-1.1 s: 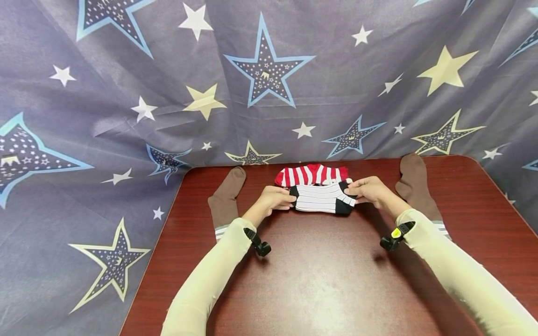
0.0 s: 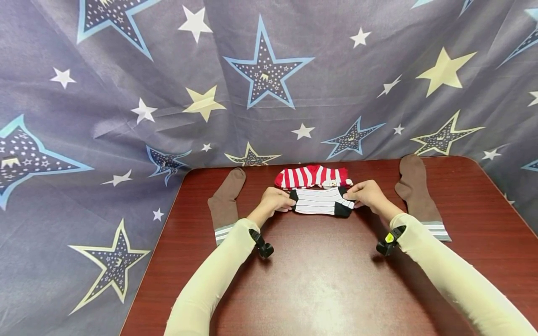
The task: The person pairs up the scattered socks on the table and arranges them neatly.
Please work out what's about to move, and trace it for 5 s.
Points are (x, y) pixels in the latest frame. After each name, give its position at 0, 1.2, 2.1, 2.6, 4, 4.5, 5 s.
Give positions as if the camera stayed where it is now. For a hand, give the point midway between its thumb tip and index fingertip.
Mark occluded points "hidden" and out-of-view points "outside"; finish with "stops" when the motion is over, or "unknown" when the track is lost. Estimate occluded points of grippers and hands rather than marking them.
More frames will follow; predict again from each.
left hand: (287, 201) (285, 201) (283, 199) (282, 198) (378, 193) (393, 196) (391, 196)
right hand: (337, 196) (335, 196) (334, 194) (335, 192) (422, 168) (425, 180) (416, 190)

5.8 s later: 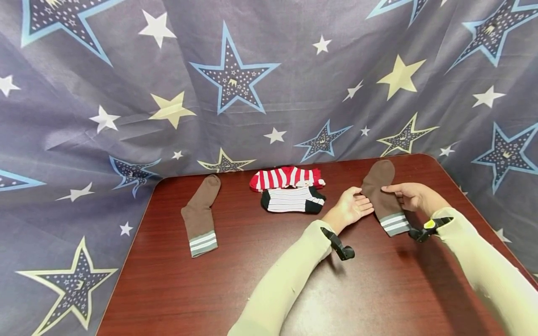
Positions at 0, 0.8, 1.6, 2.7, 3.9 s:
brown sock with striped cuff: (379, 194) (378, 193) (368, 193) (351, 192) (333, 182)
left hand: (356, 193) (352, 186) (351, 178) (335, 174) (312, 161)

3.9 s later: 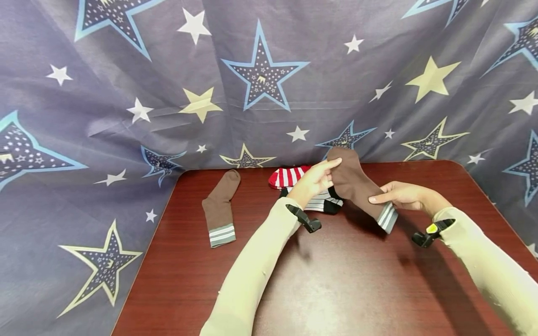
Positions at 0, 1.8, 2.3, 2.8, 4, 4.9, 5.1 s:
brown sock with striped cuff: (355, 183) (329, 173) (324, 171) (318, 173) (312, 201) (313, 220) (314, 223)
left hand: (334, 160) (291, 155) (283, 156) (273, 158) (261, 183) (262, 202) (262, 205)

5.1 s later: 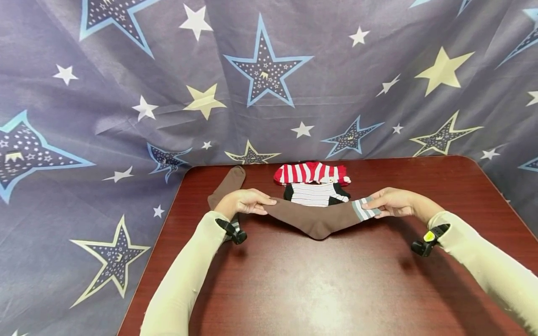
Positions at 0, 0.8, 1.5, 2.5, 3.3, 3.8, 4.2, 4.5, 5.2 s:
brown sock with striped cuff: (319, 220) (320, 224) (320, 224) (318, 227) (315, 227) (313, 233) (305, 234) stops
left hand: (267, 202) (267, 204) (269, 208) (267, 209) (269, 207) (269, 208) (268, 205) (247, 188) (203, 188)
right hand: (356, 206) (356, 212) (356, 215) (361, 216) (358, 213) (359, 214) (358, 210) (336, 182) (269, 173)

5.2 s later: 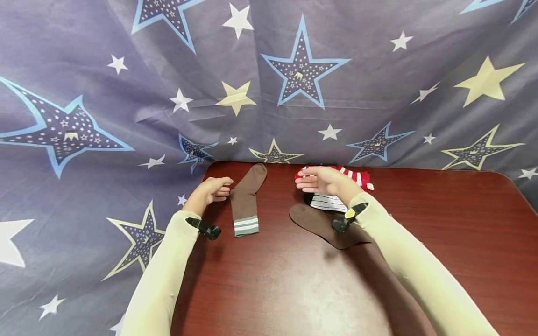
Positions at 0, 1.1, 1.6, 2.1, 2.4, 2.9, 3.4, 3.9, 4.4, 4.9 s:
brown sock with striped cuff: (244, 198) (244, 198) (244, 198) (250, 197) (253, 197) (259, 196) (263, 196) (269, 195) (272, 197) (276, 195)
left hand: (226, 182) (221, 199) (226, 200) (233, 200) (236, 199) (240, 199) (245, 199) (254, 193) (260, 191) unknown
right hand: (293, 173) (260, 197) (258, 199) (257, 199) (258, 199) (261, 198) (260, 197) (263, 196) (265, 198) (267, 204)

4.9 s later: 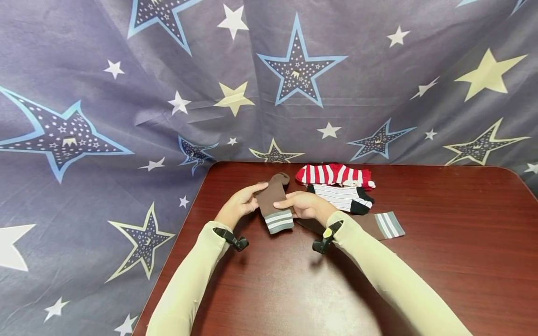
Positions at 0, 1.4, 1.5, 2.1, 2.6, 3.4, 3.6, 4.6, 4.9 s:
brown sock with striped cuff: (272, 196) (281, 190) (283, 188) (293, 184) (302, 184) (312, 188) (316, 187) (331, 191) (337, 194)
right hand: (267, 204) (295, 206) (300, 202) (316, 192) (330, 187) (346, 184) (350, 183) (365, 181) (372, 182)

